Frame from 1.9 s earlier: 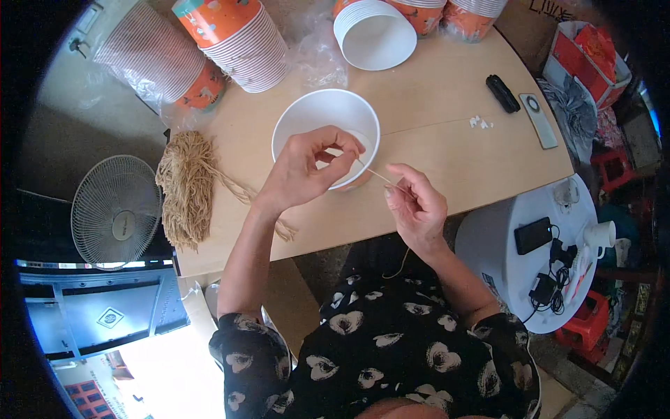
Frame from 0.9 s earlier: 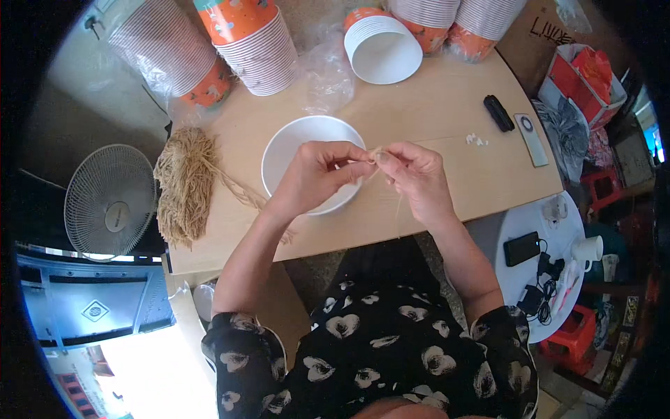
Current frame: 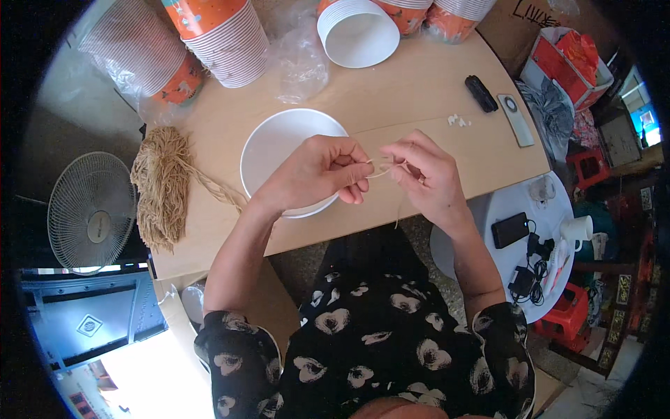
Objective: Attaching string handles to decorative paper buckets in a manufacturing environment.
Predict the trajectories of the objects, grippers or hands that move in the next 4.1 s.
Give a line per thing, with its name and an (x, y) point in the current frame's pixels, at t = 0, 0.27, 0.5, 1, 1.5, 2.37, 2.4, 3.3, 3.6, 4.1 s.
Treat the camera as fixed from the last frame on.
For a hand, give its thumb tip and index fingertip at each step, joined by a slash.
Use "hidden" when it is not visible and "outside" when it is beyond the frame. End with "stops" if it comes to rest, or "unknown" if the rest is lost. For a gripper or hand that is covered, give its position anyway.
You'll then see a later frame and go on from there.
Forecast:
tan piece of string: (385, 169) (380, 163) (380, 158) (377, 165) (376, 164) (369, 166) (369, 166) (363, 169) (368, 168) (370, 168)
left hand: (370, 170)/(367, 179) (360, 162)/(371, 168) (356, 165)/(368, 164) (359, 167)/(366, 158) (356, 165)/(356, 163) stops
right hand: (392, 167)/(387, 151) (395, 168)/(389, 158) (391, 165)/(388, 155) (376, 168)/(375, 158) (366, 172)/(368, 165) (377, 154)/(368, 171) (378, 153)/(367, 171) (367, 164)/(364, 163) (373, 162)/(370, 162) (378, 160)/(373, 160)

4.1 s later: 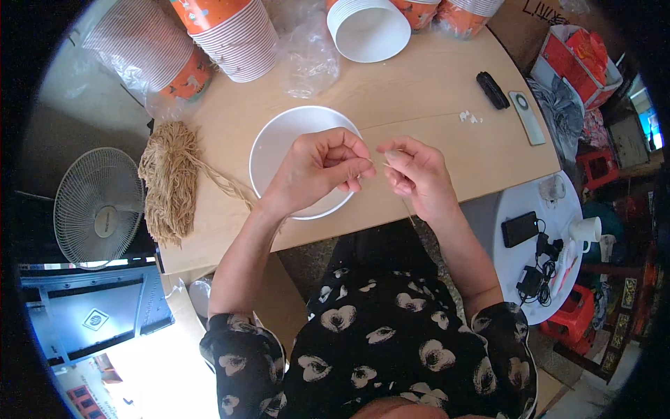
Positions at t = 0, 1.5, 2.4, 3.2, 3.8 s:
orange paper bucket with white inside: (306, 161) (304, 164) (302, 134) stops
tan piece of string: (381, 164) (389, 169) (354, 213) (295, 178) (287, 169)
left hand: (365, 165)/(365, 161) (374, 174)/(381, 169) (285, 197)/(297, 182) (363, 247)/(362, 214) (297, 220)/(298, 211)
right hand: (389, 156)/(384, 156) (390, 155)/(390, 156) (447, 239)/(444, 238) (362, 225)/(361, 226) (388, 145)/(380, 131)

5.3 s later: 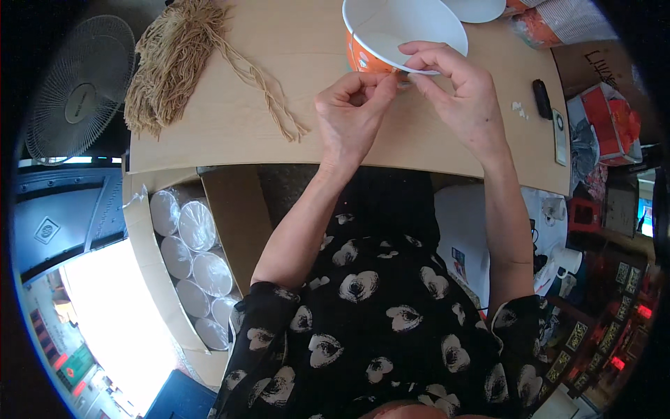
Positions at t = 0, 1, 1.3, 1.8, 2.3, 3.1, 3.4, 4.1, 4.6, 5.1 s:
orange paper bucket with white inside: (403, 34) (410, 27) (415, 25) (418, 25) (419, 25) (420, 20) (429, 10) (407, 14) (411, 14) (412, 16)
tan piece of string: (349, 45) (361, 52) (390, 72) (351, 36) (352, 40) (404, 31) (415, 28) (411, 46) (391, 28) (389, 30)
left hand: (391, 79)/(389, 81) (395, 80)/(393, 82) (398, 82)/(389, 78) (383, 74)/(378, 66) (387, 82)/(383, 76) (386, 30)/(398, 27) (405, 37)/(405, 38) (389, 48)/(396, 48) (384, 46)/(385, 26) (380, 46)/(379, 29)
right hand: (417, 74)/(413, 62) (404, 69)/(405, 69) (403, 63)/(407, 64) (410, 42)/(395, 46) (412, 72)/(409, 74) (411, 52)/(412, 45) (422, 36)/(418, 35) (429, 41)/(422, 39) (398, 28)/(393, 36) (390, 29)/(386, 40)

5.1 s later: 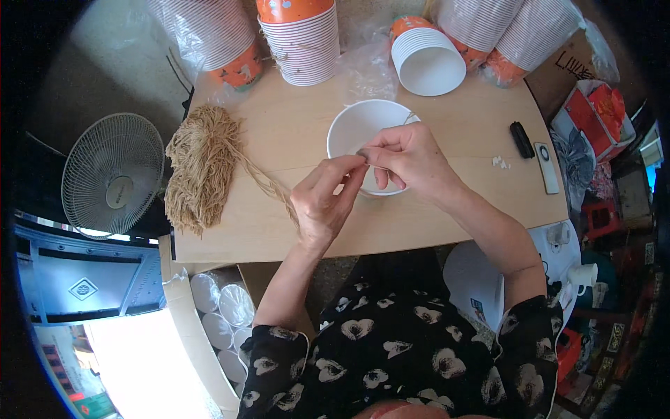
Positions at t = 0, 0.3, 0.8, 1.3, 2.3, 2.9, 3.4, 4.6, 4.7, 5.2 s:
orange paper bucket with white inside: (375, 148) (375, 147) (377, 149) (384, 153) (382, 154) (382, 153) (384, 153) (385, 156) stops
tan piece of string: (364, 155) (362, 155) (368, 154) (386, 154) (379, 158) (382, 159) (381, 161) (388, 164) stops
left hand: (361, 169)/(357, 158) (356, 166)/(352, 161) (355, 166)/(352, 155) (360, 175)/(358, 164) (364, 178)/(365, 169) (367, 181)/(370, 174) (364, 176)/(366, 171) (365, 185)/(370, 180) stops
right hand: (365, 154)/(364, 163) (365, 153)/(366, 161) (397, 145)/(393, 137) (378, 178)/(375, 170) (380, 181)/(379, 175) (384, 173)/(377, 174) (381, 169)/(374, 164) (380, 181)/(378, 178) (382, 176)/(379, 173) (379, 182)/(375, 177)

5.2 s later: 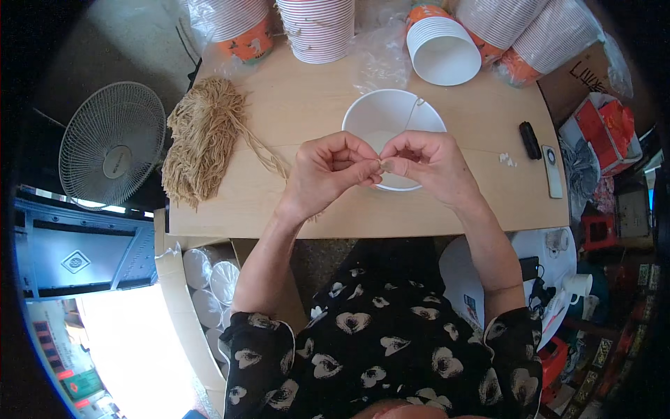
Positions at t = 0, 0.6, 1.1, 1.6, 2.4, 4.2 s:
orange paper bucket with white inside: (394, 139) (396, 142) (397, 141) (394, 139) (392, 176) outside
right hand: (386, 163)/(382, 157) (395, 154)/(393, 155) (391, 152)/(389, 153) (396, 147)/(395, 147) (419, 146)/(418, 138) (471, 36)/(473, 32)

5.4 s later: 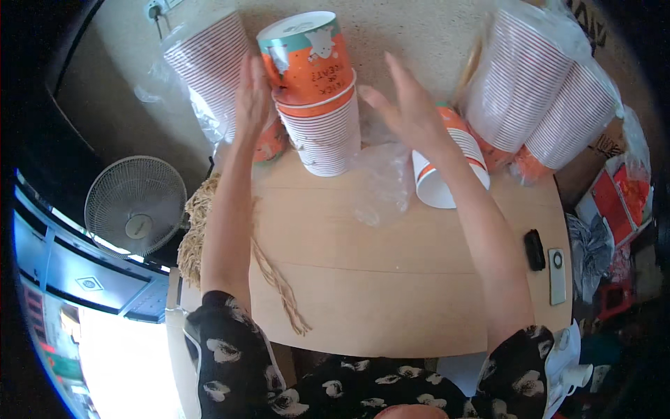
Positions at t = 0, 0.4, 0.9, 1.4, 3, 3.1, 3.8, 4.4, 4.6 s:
orange paper bucket with white inside: (306, 59) (316, 64) (321, 42) (338, 25) (313, 72) stops
orange paper bucket with white inside: (452, 182) (452, 182) (452, 182) (452, 182) (452, 182) (452, 182) (454, 183) (453, 187) (459, 204)
left hand: (265, 67)/(256, 55) (290, 65)/(282, 47) (284, 2)/outside (291, 28)/(300, 22) (296, 87)/(288, 72) (299, 90)/(290, 78) (431, 186)/(420, 178) (425, 184)/(419, 180) (422, 196)/(413, 195)
right hand: (364, 92)/(392, 55) (322, 93)/(348, 52) (319, 14)/outside outside (324, 111)/(353, 68) (326, 114)/(356, 71) (483, 187)/(489, 188) (480, 192)/(486, 186) (478, 215)/(493, 184)

